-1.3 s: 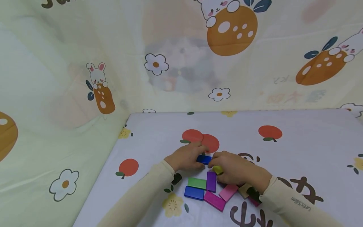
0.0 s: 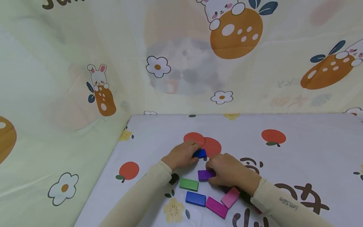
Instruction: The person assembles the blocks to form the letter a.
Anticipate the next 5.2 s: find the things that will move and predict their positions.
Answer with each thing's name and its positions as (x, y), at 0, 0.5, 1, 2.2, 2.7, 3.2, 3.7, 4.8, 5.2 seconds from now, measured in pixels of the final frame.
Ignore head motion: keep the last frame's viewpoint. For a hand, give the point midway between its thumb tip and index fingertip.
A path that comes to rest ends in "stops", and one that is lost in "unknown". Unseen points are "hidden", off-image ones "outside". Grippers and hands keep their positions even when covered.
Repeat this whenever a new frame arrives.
dark blue block: (199, 153) (201, 150) (209, 140) (217, 133) (220, 133) stops
bright purple block: (206, 175) (222, 152) (233, 141) (233, 135) (235, 134) (236, 133) (235, 132) stops
left hand: (205, 153) (206, 150) (215, 139) (220, 132) (223, 133) stops
right hand: (216, 174) (228, 154) (239, 143) (240, 137) (242, 137) (242, 134) (242, 131) stops

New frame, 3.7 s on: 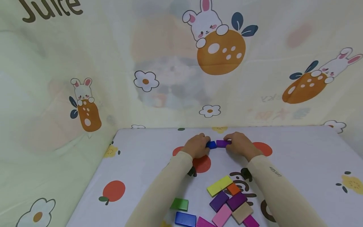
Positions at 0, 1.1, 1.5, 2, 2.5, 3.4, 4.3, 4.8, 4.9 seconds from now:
long yellow block: (220, 185) (220, 185) (220, 185) (220, 185) (220, 185) (220, 185) (227, 158) (238, 150) (238, 150)
right hand: (230, 143) (228, 141) (228, 141) (228, 142) (228, 141) (223, 168) (234, 162) (245, 154) (245, 154)

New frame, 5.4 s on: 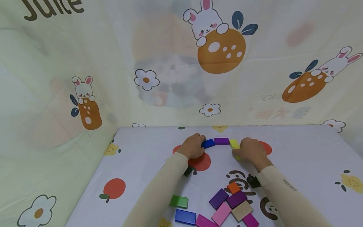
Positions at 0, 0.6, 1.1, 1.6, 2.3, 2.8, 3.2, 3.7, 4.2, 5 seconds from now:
right hand: (242, 152) (241, 149) (240, 149) (241, 148) (241, 148) (240, 148) (240, 147) (240, 147) (239, 146) (230, 141)

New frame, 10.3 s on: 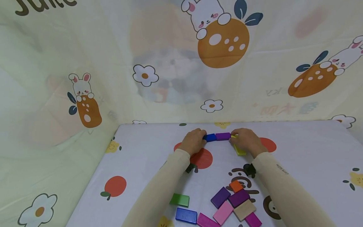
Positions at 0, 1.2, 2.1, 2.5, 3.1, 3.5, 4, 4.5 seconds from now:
left hand: (211, 138) (211, 137) (211, 138) (211, 137) (211, 137) (211, 137) (197, 164) (185, 193)
right hand: (235, 137) (233, 136) (238, 138) (238, 137) (237, 137) (240, 135) (244, 146) (242, 145)

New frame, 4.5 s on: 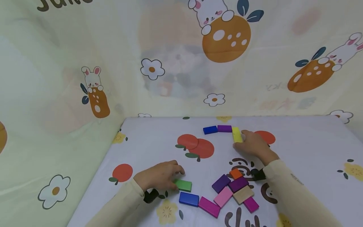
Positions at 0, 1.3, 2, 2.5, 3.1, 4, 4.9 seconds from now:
green block: (183, 185) (195, 167) (208, 153) (212, 148) (207, 146) hidden hidden
dark violet block: (221, 183) (221, 184) (220, 183) (219, 178) (224, 162) (228, 154) (228, 148)
left hand: (188, 181) (201, 166) (213, 153) (216, 148) (211, 147) (229, 153) (229, 148)
right hand: (243, 138) (227, 180) (228, 180) (227, 177) (232, 163) (244, 156) (247, 148)

